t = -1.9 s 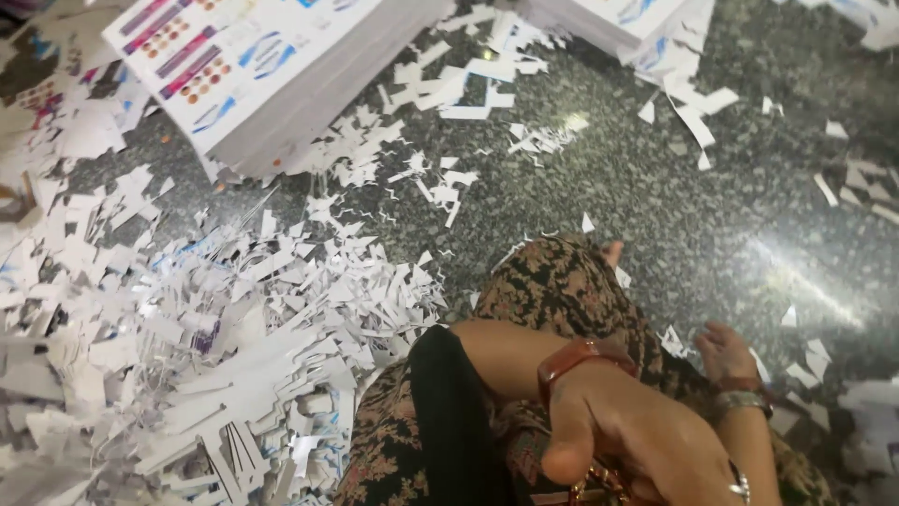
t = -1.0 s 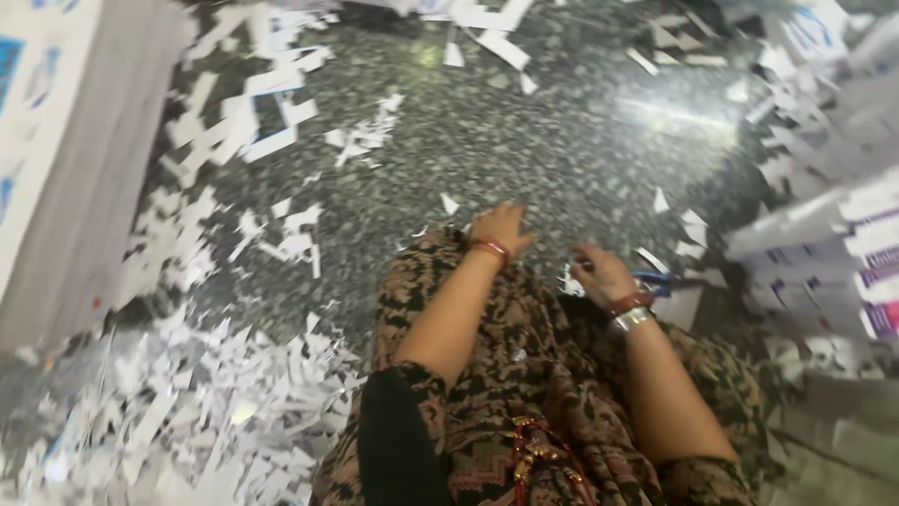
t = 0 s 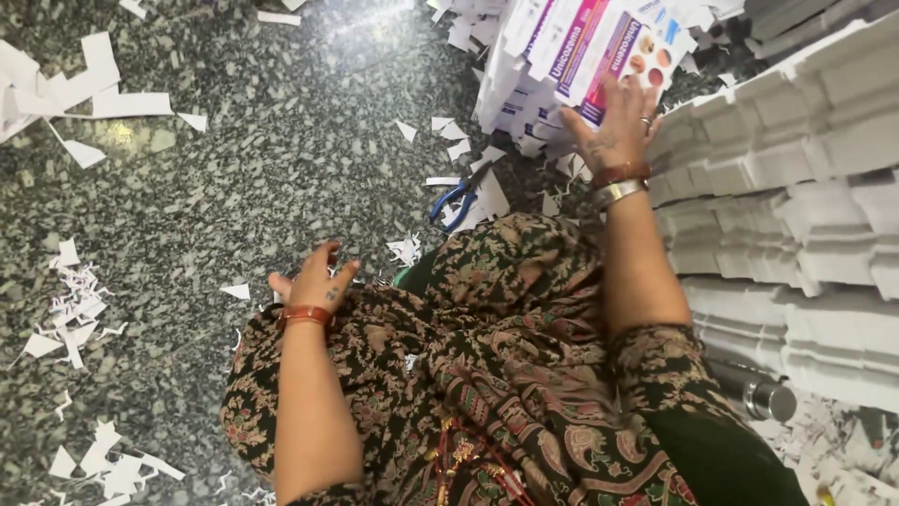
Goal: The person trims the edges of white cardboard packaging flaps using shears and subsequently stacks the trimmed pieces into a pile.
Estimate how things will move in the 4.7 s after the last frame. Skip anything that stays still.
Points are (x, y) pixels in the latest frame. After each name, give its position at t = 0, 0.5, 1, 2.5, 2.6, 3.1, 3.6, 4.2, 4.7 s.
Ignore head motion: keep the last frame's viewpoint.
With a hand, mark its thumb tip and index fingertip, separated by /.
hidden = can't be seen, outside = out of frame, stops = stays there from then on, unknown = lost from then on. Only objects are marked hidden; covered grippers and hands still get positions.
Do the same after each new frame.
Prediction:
stack of pink and purple Unicozema carton blanks: (590, 56) (590, 56) (590, 56) (515, 66) (530, 69) (546, 101) (439, 88) (507, 68) (522, 63)
stack of white and blue Neuroplus carton blanks: hidden hidden hidden (731, 13) (731, 13) (731, 13) (731, 13) (708, 18) (713, 13)
left hand: (357, 264)/(333, 245) (346, 266)/(325, 249) (365, 248)/(352, 228) (478, 120)/(430, 61) (482, 112)/(433, 50) (522, 108)/(479, 39) (415, 109)/(381, 57) (432, 95)/(379, 30) (440, 97)/(393, 42)
right hand: (561, 114)/(609, 69) (565, 136)/(619, 82) (585, 173)/(618, 145) (581, 100)/(557, 88) (582, 105)/(557, 93) (545, 107)/(525, 98) (512, 91)/(509, 82) (667, 96)/(690, 121) (665, 77)/(667, 89)

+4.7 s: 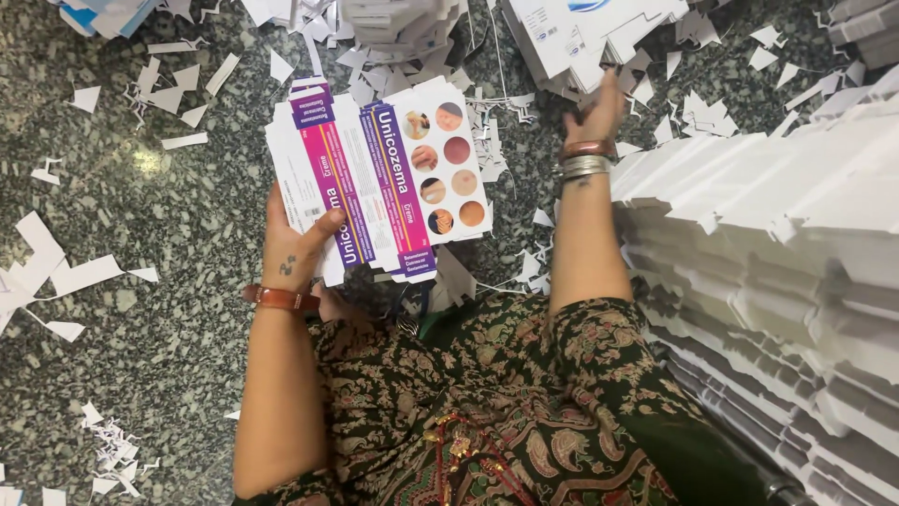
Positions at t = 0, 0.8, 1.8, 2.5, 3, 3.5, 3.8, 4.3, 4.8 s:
stack of pink and purple Unicozema carton blanks: (377, 180) (390, 194) (384, 199) (375, 219) (359, 253) stops
stack of white and blue Neuroplus carton blanks: (593, 28) (619, 32) (624, 34) (631, 40) (542, 97) (492, 165) (378, 397) (253, 317) (202, 332)
left hand: (343, 212)/(310, 171) (358, 223)/(310, 173) (366, 233)/(319, 176) (360, 246)/(316, 188) (346, 241)/(306, 206) (317, 245)/(288, 223) (318, 256)/(311, 226) (256, 380)/(272, 348) (330, 342)/(298, 336)
right hand: (609, 72)/(626, 74) (605, 34)/(590, 35) (649, 16)/(621, 22) (639, 23)/(616, 15) (554, 96)/(533, 85) (568, 52)/(537, 35) (483, 175)/(449, 159) (389, 290)/(380, 285) (371, 305)/(371, 274)

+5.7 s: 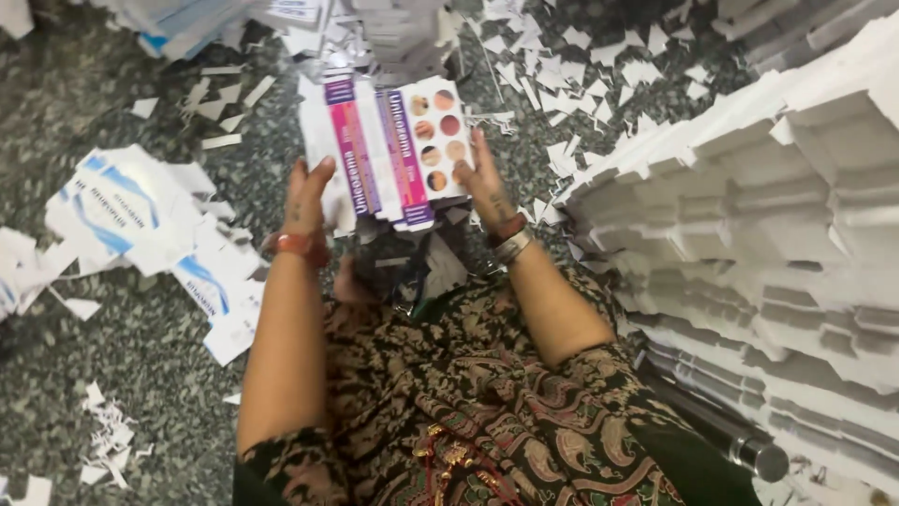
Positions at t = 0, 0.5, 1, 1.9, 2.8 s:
stack of pink and purple Unicozema carton blanks: (386, 148) (392, 125) (425, 152) (379, 124) (428, 235)
left hand: (328, 162)/(307, 156) (326, 151)/(308, 150) (386, 207)/(337, 118) (367, 201)/(306, 129) (344, 258)/(328, 222)
right hand: (459, 161)/(476, 129) (463, 171)/(459, 117) (501, 204)/(492, 164) (443, 180)/(438, 151) (478, 247)/(447, 218)

